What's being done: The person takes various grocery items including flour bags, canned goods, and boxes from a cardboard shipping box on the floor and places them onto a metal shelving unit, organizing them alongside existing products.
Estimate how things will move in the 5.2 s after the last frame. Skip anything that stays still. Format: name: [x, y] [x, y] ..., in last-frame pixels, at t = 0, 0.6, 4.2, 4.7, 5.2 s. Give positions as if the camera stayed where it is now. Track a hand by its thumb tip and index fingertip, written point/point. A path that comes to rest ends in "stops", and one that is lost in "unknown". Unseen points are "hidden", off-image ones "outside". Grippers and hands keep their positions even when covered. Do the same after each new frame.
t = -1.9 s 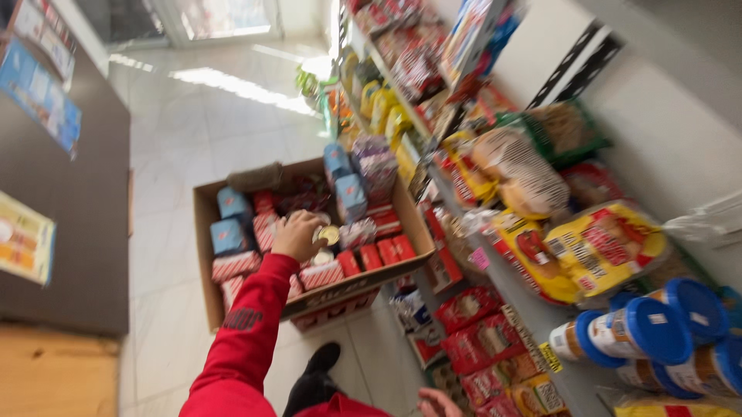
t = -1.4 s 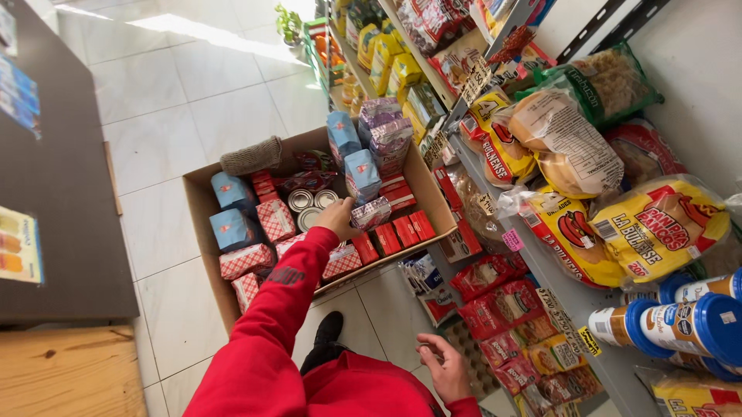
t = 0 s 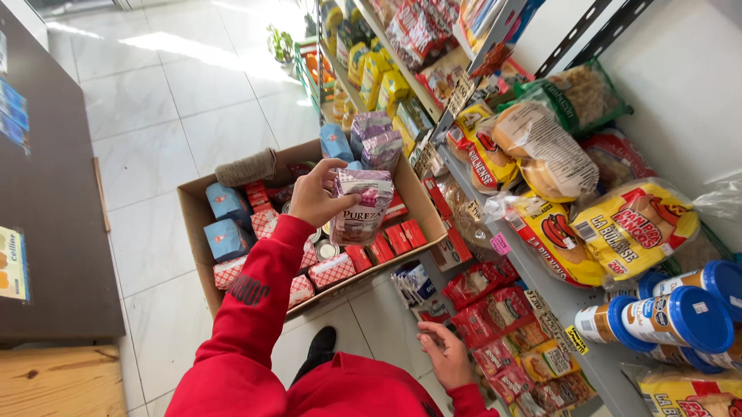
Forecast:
purple and white Pureza flour bag: [359, 208] [478, 190] outside outside hidden
left hand: [359, 198]/[345, 168] [489, 156]/[481, 79] [393, 254]/[397, 241] [408, 284]/[412, 269] [331, 295]/[333, 282]
right hand: [423, 334]/[417, 324] [455, 232]/[501, 180] [600, 165]/[623, 94] [456, 327]/[450, 307] [414, 298]/[409, 284]

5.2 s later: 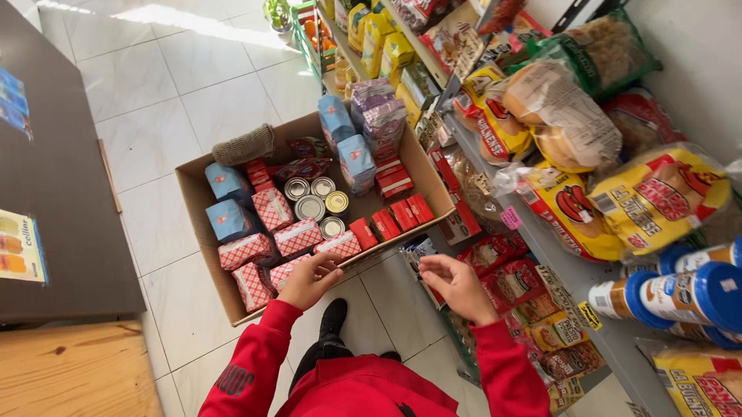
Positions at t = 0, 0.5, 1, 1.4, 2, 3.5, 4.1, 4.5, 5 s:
light blue paper bag: [231, 220] [231, 220] [231, 220] [231, 220] [231, 219] [214, 207] [304, 200] [368, 200] [375, 202]
left hand: [340, 273]/[342, 260] [320, 255]/[322, 242] [308, 248]/[310, 238] [302, 241]/[302, 231] [258, 233]/[250, 215] [217, 214]/[207, 185] [291, 207]/[323, 182] [368, 195]/[393, 200] [380, 195]/[397, 202]
right hand: [424, 274]/[419, 260] [392, 157]/[407, 141] [368, 131]/[401, 100] [371, 140]/[402, 101] [386, 222]/[398, 203] [371, 259]/[374, 244] [392, 273]/[396, 261] [406, 283]/[412, 271] [416, 288]/[423, 276]

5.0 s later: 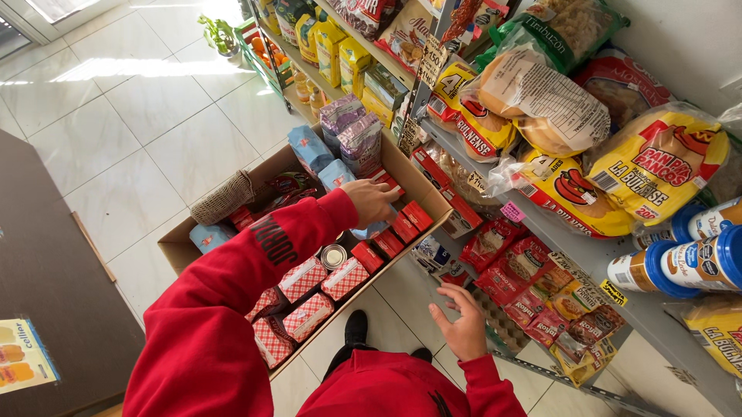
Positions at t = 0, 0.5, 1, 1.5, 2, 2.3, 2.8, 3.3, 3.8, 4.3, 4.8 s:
light blue paper bag: [212, 237] [212, 237] [212, 237] [212, 237] [215, 250] [228, 248] [230, 259] [229, 260] [357, 243] [401, 192] [385, 185]
left hand: [373, 219]/[392, 221] [369, 218]/[390, 221] [350, 231]/[362, 228] [258, 320]/[247, 298] [235, 266]/[216, 249] [243, 263]/[217, 224] [240, 266]/[223, 237] [241, 265]/[224, 230] [348, 252]/[364, 210] [396, 182]/[428, 181] [384, 174]/[403, 176]
right hand: [433, 305]/[436, 290] [428, 305]/[432, 291] [411, 304]/[411, 290] [378, 307]/[375, 294] [374, 311]/[370, 299] [377, 306]/[374, 294] [375, 304]/[373, 292] [382, 307]/[378, 294] [411, 313]/[409, 302] [437, 312]/[438, 301] [440, 306]/[441, 295]

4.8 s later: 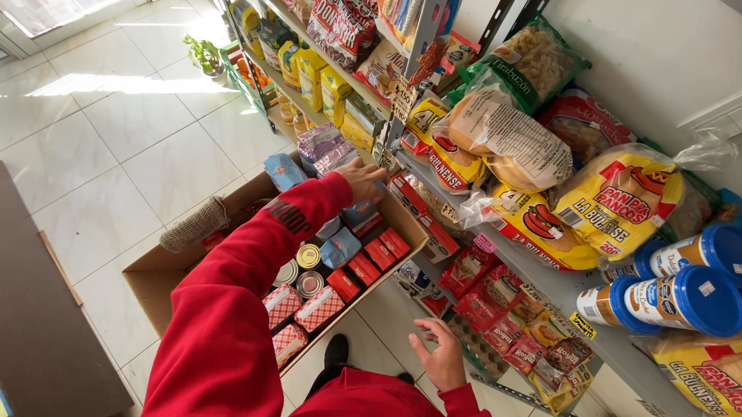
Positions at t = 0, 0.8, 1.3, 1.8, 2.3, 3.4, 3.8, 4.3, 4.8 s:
light blue paper bag: [361, 210] [363, 194] stops
red and white checkered bag: [202, 357] [202, 357] [202, 357] [226, 344] [202, 352] [388, 258] [406, 247] [404, 237] [404, 237]
left hand: [359, 199]/[378, 201] [271, 262]/[278, 233] [234, 347]/[219, 318] [253, 315]/[205, 323] [222, 323]/[184, 308] [382, 246]/[422, 236] [400, 242]/[431, 235] [315, 272]/[320, 253] [239, 339]/[214, 333]
right hand: [413, 334]/[414, 322] [379, 336]/[377, 324] [358, 350]/[354, 338] [351, 357]/[347, 344] [352, 357]/[348, 346] [400, 355]/[400, 342] [407, 356]/[408, 343] [385, 349]/[384, 337] [355, 356]/[352, 345]

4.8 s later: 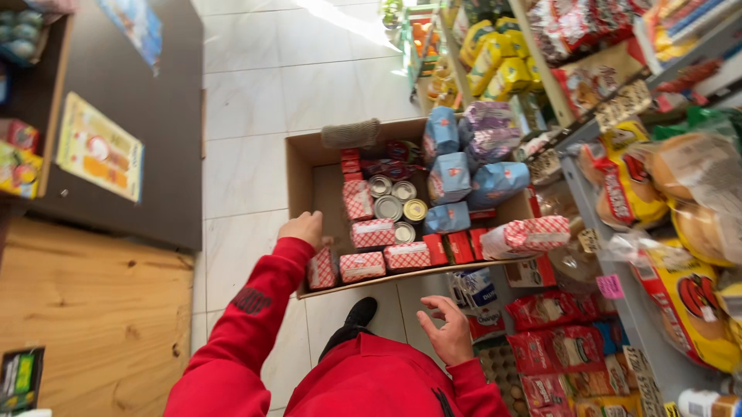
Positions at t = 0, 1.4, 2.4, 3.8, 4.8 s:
purple and white Pureza flour bag: [494, 144] [494, 144] [494, 144] [493, 142] [523, 119]
red and white checkered bag: [321, 266] [337, 221] [396, 177] [381, 168] [381, 168]
left hand: [335, 240]/[318, 225] [326, 201]/[338, 187] [397, 168]/[412, 163] [489, 152]/[495, 136] [529, 121]/[540, 88]
right hand: [421, 311]/[421, 302] [422, 328]/[422, 316] [437, 318]/[438, 309] [450, 321]/[453, 313] [468, 334]/[471, 324]

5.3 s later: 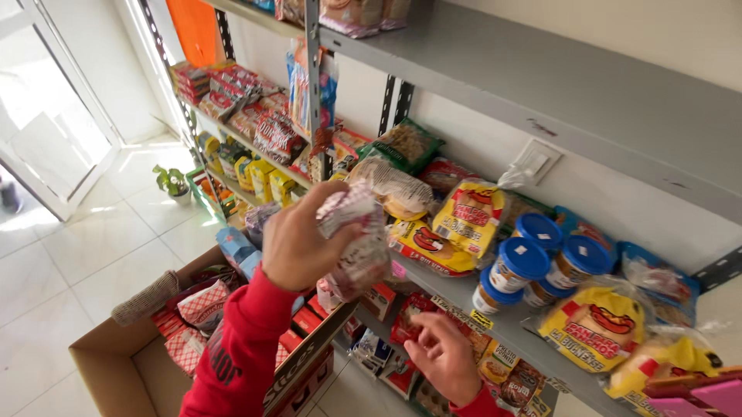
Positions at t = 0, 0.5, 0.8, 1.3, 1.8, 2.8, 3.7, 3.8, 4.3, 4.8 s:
purple and white Pureza flour bag: [351, 246] [504, 121] outside outside outside outside outside outside outside outside
left hand: [352, 224]/[348, 193] [535, 70]/[518, 13] outside outside [441, 32]/outside [475, 16]/outside [449, 87]/[448, 66] [450, 90]/[447, 67] [446, 89]/[444, 70] [441, 88]/[440, 69]
right hand: [409, 338]/[410, 318] [435, 214]/[529, 158] [432, 83]/outside [441, 59]/outside outside [511, 2]/outside outside outside outside outside

